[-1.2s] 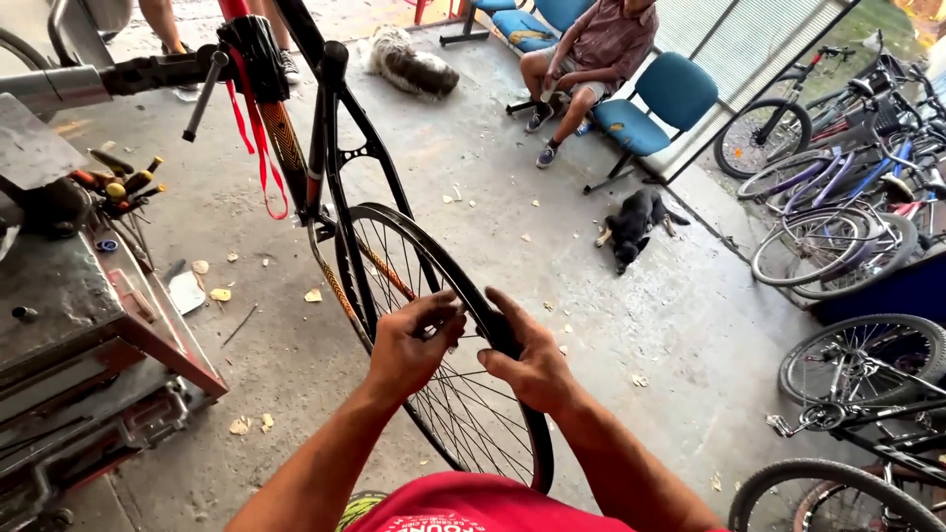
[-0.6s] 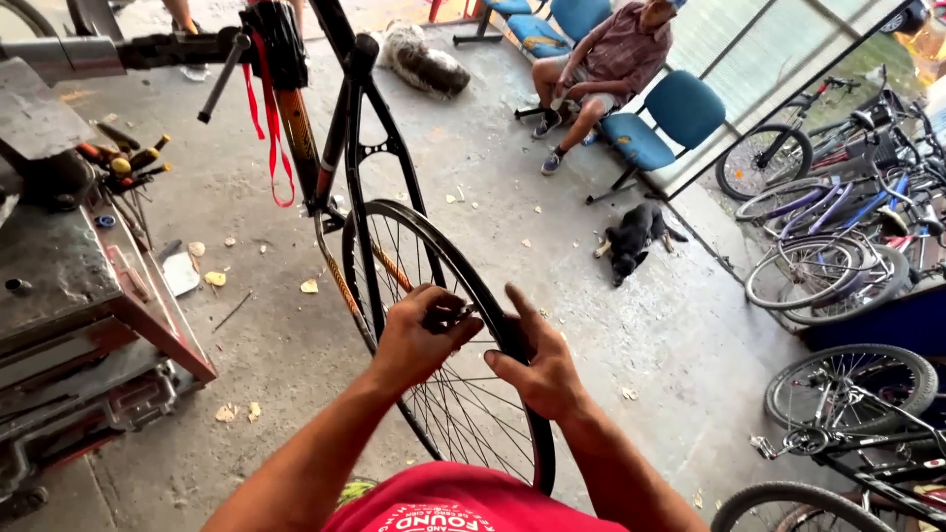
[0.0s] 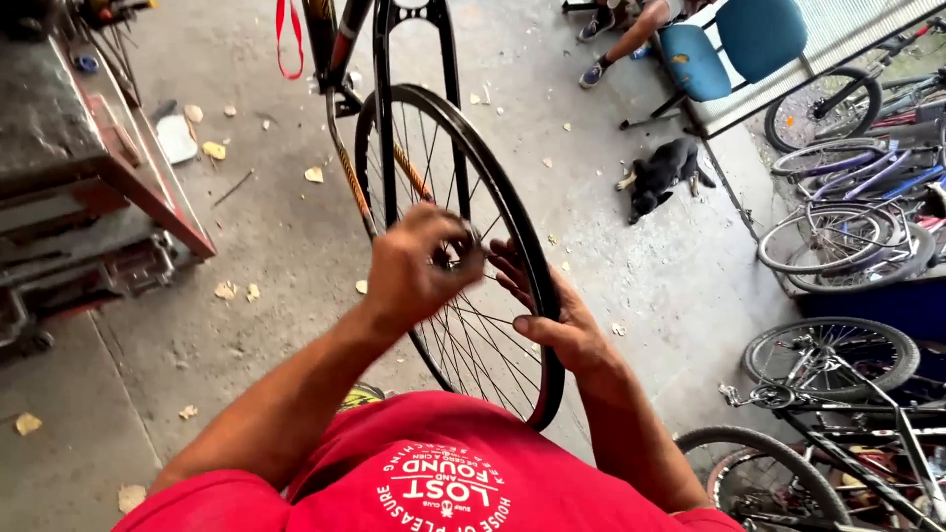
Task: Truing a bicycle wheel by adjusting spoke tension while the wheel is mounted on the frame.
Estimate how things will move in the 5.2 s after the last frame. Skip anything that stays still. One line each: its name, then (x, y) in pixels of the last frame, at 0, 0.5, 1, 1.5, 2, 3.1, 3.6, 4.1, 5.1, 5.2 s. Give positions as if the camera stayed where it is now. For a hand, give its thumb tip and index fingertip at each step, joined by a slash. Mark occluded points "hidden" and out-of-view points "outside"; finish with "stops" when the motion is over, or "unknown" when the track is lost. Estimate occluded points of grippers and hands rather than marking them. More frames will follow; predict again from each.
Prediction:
black spoked bicycle wheel: (458, 259) (450, 261) (461, 272) (474, 274) (476, 279) (449, 266) (449, 267) (451, 276) stops
small metal spoke wrench: (457, 251) (482, 206) (505, 256) (483, 253) (477, 243) (465, 189) (474, 203) (486, 216) (486, 224) (492, 234)
left hand: (483, 246)/(469, 241) (489, 226)/(485, 201) (517, 278)/(527, 255) (510, 263)/(492, 255) (505, 251)/(481, 241) (476, 207)/(469, 190) (471, 214)/(481, 190) (499, 232)/(478, 216) (501, 237)/(485, 225) (501, 249)/(497, 230)
right hand: (511, 328)/(509, 242) (516, 358)/(516, 272) (509, 318)/(533, 243) (500, 302)/(528, 243) (500, 303)/(524, 231) (508, 339)/(512, 255) (508, 351)/(514, 268) (510, 293)/(535, 225) (517, 283)/(531, 208) (515, 299)/(522, 212)

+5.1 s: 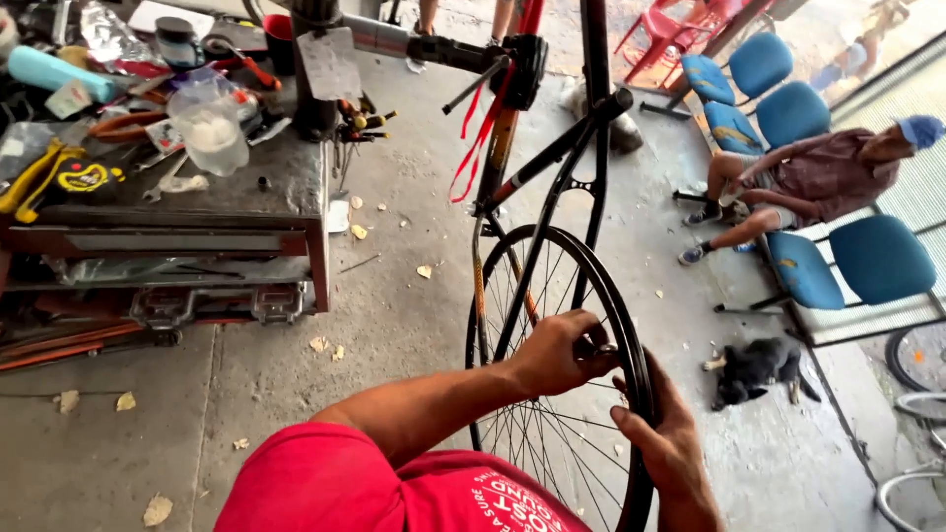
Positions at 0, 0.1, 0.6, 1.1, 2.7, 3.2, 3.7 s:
black spoked bicycle wheel: (559, 387) (560, 388) (561, 388) (561, 393) (545, 365) (549, 352) (552, 341)
small metal spoke wrench: (603, 349) (608, 358) (604, 363) (565, 344) (519, 305) (474, 279) (413, 263)
left hand: (615, 364)/(602, 349) (614, 374)/(612, 357) (610, 384)/(605, 370) (579, 367)/(571, 350) (535, 325)/(527, 312) (486, 295)/(478, 286) (428, 276)/(419, 274)
right hand: (619, 410)/(643, 349) (619, 422)/(638, 349) (616, 440)/(614, 371) (615, 423)/(606, 383) (622, 352)/(608, 355) unknown

